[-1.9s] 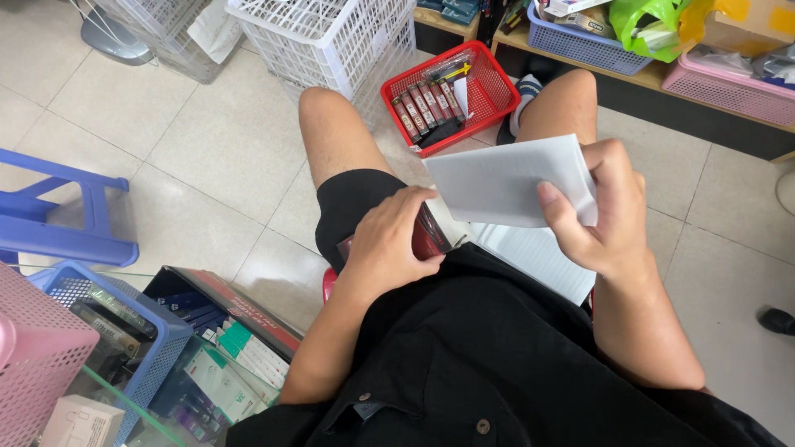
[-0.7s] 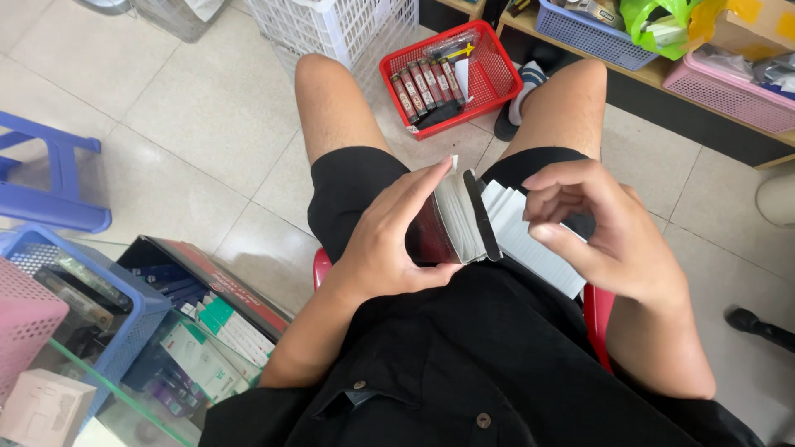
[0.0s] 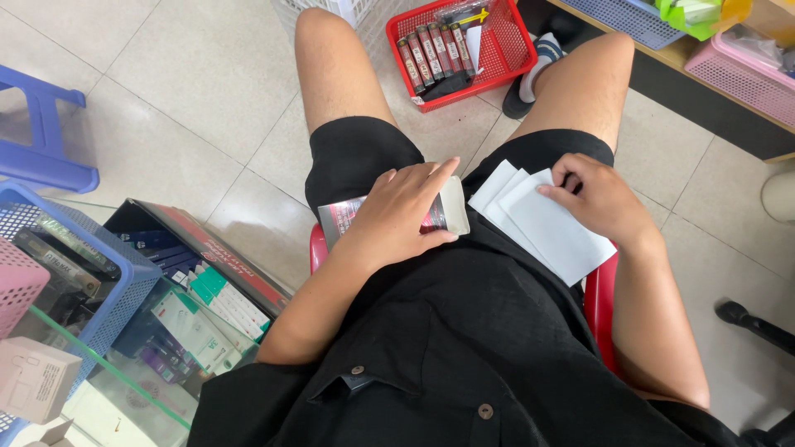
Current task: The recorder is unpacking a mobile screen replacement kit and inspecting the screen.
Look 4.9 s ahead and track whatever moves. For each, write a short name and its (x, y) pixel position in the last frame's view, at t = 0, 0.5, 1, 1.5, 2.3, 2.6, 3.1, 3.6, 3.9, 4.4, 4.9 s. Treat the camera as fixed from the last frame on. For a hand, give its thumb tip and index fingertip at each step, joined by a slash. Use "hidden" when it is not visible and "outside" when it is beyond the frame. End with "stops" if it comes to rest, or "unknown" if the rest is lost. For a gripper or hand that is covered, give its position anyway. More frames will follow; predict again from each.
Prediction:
red and silver screen protector box: (395, 217) (373, 221) stops
white protective sleeve: (558, 227) (489, 195) (453, 237) (466, 270) (478, 263) (460, 208) (453, 224) (403, 209) (408, 206) (421, 233) (431, 227)
black glass screen protector: hidden hidden hidden hidden (539, 242) (679, 207) (499, 216) (422, 173) (427, 173) (443, 193) (465, 195)
left hand: (449, 241)/(451, 156) (502, 269)/(485, 141) (459, 278)/(490, 190) (470, 313)/(511, 250) (493, 311)/(531, 233) (486, 235)/(511, 207) (442, 236)/(533, 220) (377, 164)/(456, 146) (380, 166)/(440, 152) (396, 179)/(475, 212) (417, 180)/(499, 214)
right hand: (541, 190)/(561, 188) (535, 178)/(562, 155) (522, 207)/(526, 178) (505, 265)/(514, 240) (565, 242)/(573, 219) outside (534, 178)/(530, 152) (429, 299)/(404, 251) (447, 272)/(404, 220) (482, 180)/(433, 141) (529, 167)/(468, 123)

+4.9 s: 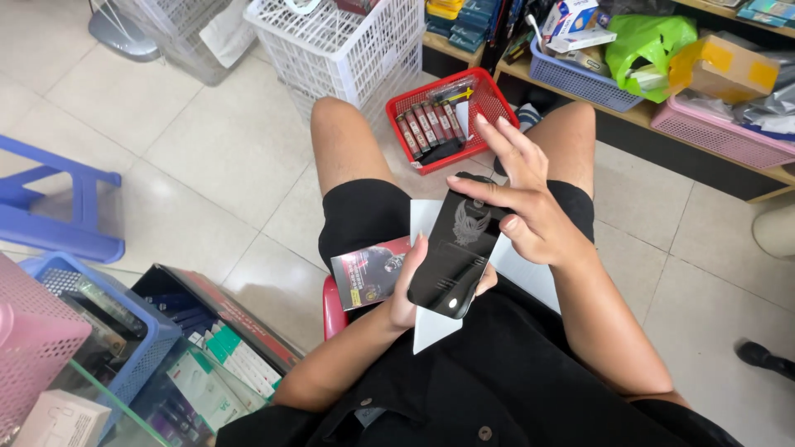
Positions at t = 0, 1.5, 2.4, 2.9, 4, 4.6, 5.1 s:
red and silver screen protector box: (374, 271) (374, 271) (374, 271) (374, 271) (374, 271) (432, 240) (433, 232)
white protective sleeve: (429, 276) (452, 255) (485, 249) (464, 245) (478, 241) (521, 207) (522, 234)
black glass screen protector: (457, 246) (583, 168) (552, 220) (516, 207) hidden hidden hidden
left hand: (415, 234)/(489, 262) (446, 235)/(460, 216) (452, 245)/(433, 209) (445, 237)/(443, 218) (454, 238)/(453, 223) (452, 270)/(443, 197) (462, 248)/(436, 181)
right hand: (508, 221)/(456, 185) (638, 153)/(614, 158) (597, 218)/(605, 203) (521, 218)/(570, 173) (485, 259)/(481, 216) (545, 218)/(566, 209) (555, 244)/(581, 236)

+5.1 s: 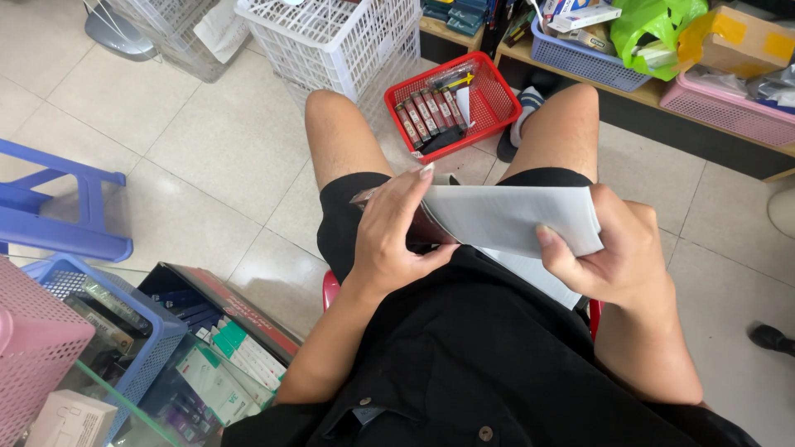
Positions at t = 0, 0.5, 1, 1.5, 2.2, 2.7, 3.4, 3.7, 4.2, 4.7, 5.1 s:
red and silver screen protector box: (420, 221) (434, 232) (401, 256) (403, 257) (382, 269) stops
white protective sleeve: (512, 220) (461, 220) hidden hidden hidden hidden hidden hidden hidden hidden hidden
white protective sleeve: (547, 276) (547, 276) (547, 276) (553, 247) (483, 188) (469, 285) (432, 269) (380, 281) (240, 339) (182, 339) (188, 342)
black glass screen protector: hidden hidden hidden hidden (402, 222) (445, 250) (570, 188) (463, 247) (413, 209) (384, 208) (386, 209)
left hand: (453, 236)/(420, 169) (461, 260)/(429, 175) (440, 282)/(442, 199) (457, 251)/(454, 196) (484, 271)/(456, 196) (433, 297)/(466, 255) (439, 263)/(476, 235) (427, 253)/(484, 233) (383, 215)/(446, 221) (352, 220)/(402, 203) (359, 220)/(404, 199)
right hand: (546, 229)/(571, 219) (511, 230)/(508, 186) (513, 249)/(507, 206) (537, 207)/(546, 205) (530, 153)/(548, 135) (502, 236)/(494, 194) (665, 145)/(670, 145) (510, 198)/(508, 191) (473, 244)/(480, 192) (411, 336)/(379, 289) (428, 336)/(384, 288)

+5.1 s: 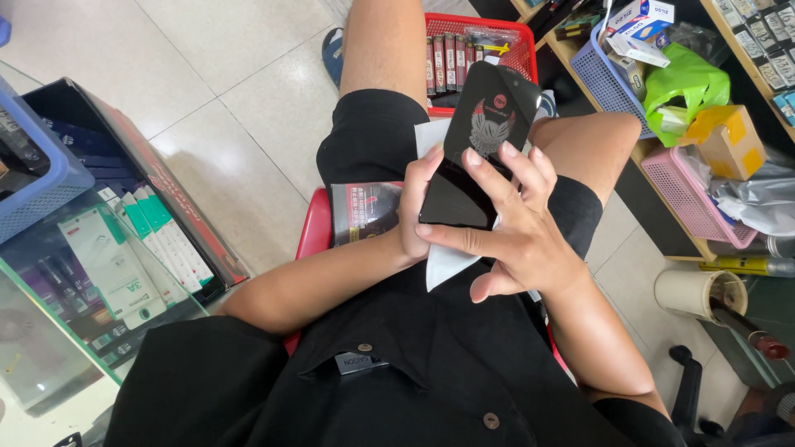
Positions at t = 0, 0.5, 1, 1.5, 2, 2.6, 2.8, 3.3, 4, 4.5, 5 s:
red and silver screen protector box: (369, 211) (369, 211) (369, 211) (369, 211) (369, 211) (369, 211) (369, 211) (369, 211) (369, 211) (425, 202) (476, 197)
white protective sleeve: (441, 217) (447, 221) (450, 224) (482, 208) (519, 224) (523, 211) (516, 220) (513, 212) (538, 224) (619, 205) (612, 250)
black glass screen protector: (478, 151) (486, 151) (496, 169) (528, 209) (704, 236) (664, 234) (631, 216) (597, 202) hidden hidden hidden
left hand: (431, 148)/(494, 150) (440, 147)/(501, 152) (452, 155)/(508, 164) (506, 191)/(522, 245) (505, 213)/(511, 207) (504, 204)/(510, 182) (513, 211)/(515, 176) (509, 207)/(509, 190) (520, 222)/(517, 206) (464, 243)/(492, 185) (522, 231)/(547, 165)
right hand: (474, 304)/(430, 233) (491, 301)/(438, 229) (515, 278)/(458, 206) (579, 184)/(574, 176) outside/(756, 258) (756, 270)/(751, 250) (689, 234)/(716, 237) (596, 224)/(631, 202) (546, 240)/(554, 206) (642, 218)/(672, 225) (640, 274)/(692, 296)

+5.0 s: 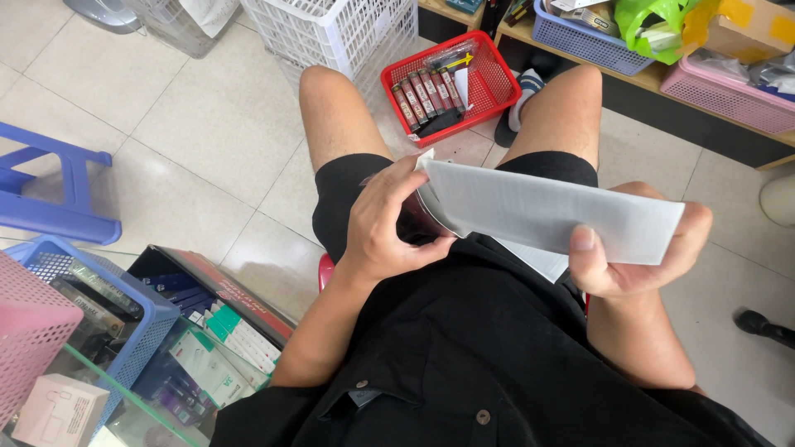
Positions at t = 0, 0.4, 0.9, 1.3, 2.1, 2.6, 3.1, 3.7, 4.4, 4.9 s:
red and silver screen protector box: (420, 214) (430, 217) (435, 216) (440, 210) (399, 240) (363, 248) stops
white protective sleeve: (547, 211) (512, 196) (489, 199) (462, 197) hidden hidden hidden hidden hidden hidden
white protective sleeve: (539, 260) (539, 260) (539, 260) (539, 260) (525, 229) (543, 205) (490, 159) (563, 119) (540, 227) (540, 227)
black glass screen protector: hidden hidden hidden hidden hidden hidden (435, 205) (423, 174) (402, 232) (402, 239)
left hand: (453, 231)/(422, 173) (458, 234)/(440, 161) (462, 239)/(435, 158) (464, 240)/(431, 152) (428, 266)/(433, 185) (443, 222)/(455, 181) (476, 255)/(421, 151) (401, 225)/(368, 144) (360, 168)/(442, 163) (363, 175)/(442, 171)
right hand: (580, 224)/(647, 223) (519, 206)/(555, 181) (492, 260)/(521, 180) (483, 250)/(491, 185) (493, 217)/(492, 180) (542, 163)/(544, 147) (547, 124)/(555, 118) (637, 94)/(652, 89) (573, 224)/(549, 206) unknown

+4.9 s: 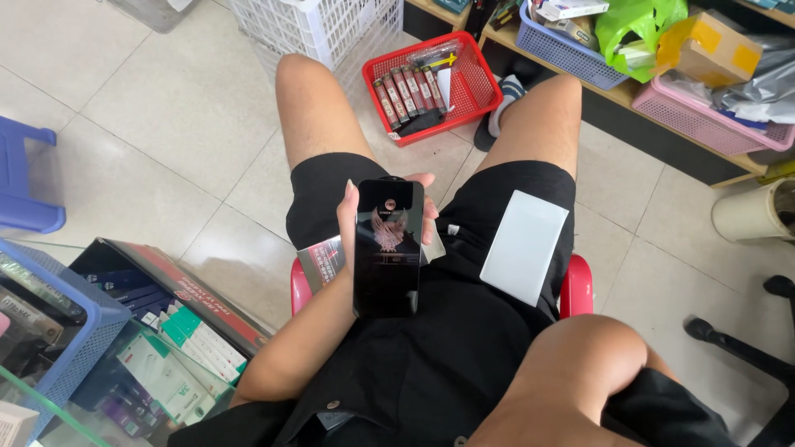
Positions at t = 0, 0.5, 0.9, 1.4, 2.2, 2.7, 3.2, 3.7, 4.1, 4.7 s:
white protective sleeve: (524, 247) (524, 247) (524, 247) (524, 247) (524, 247) (524, 247) (524, 247) (527, 239) (513, 266) (492, 270)
black glass screen protector: (388, 248) (390, 247) (402, 235) (401, 232) (409, 235) (431, 257) (464, 282) (656, 176) (681, 238) (601, 246)
left hand: (350, 181)/(431, 182) (351, 182)/(430, 180) (356, 174)/(422, 163) (362, 179)/(408, 157) (377, 182)/(429, 172) (400, 196)/(445, 204) (451, 208)/(501, 239) (497, 255)/(522, 254) (504, 265)/(507, 247) (486, 279)/(487, 238)

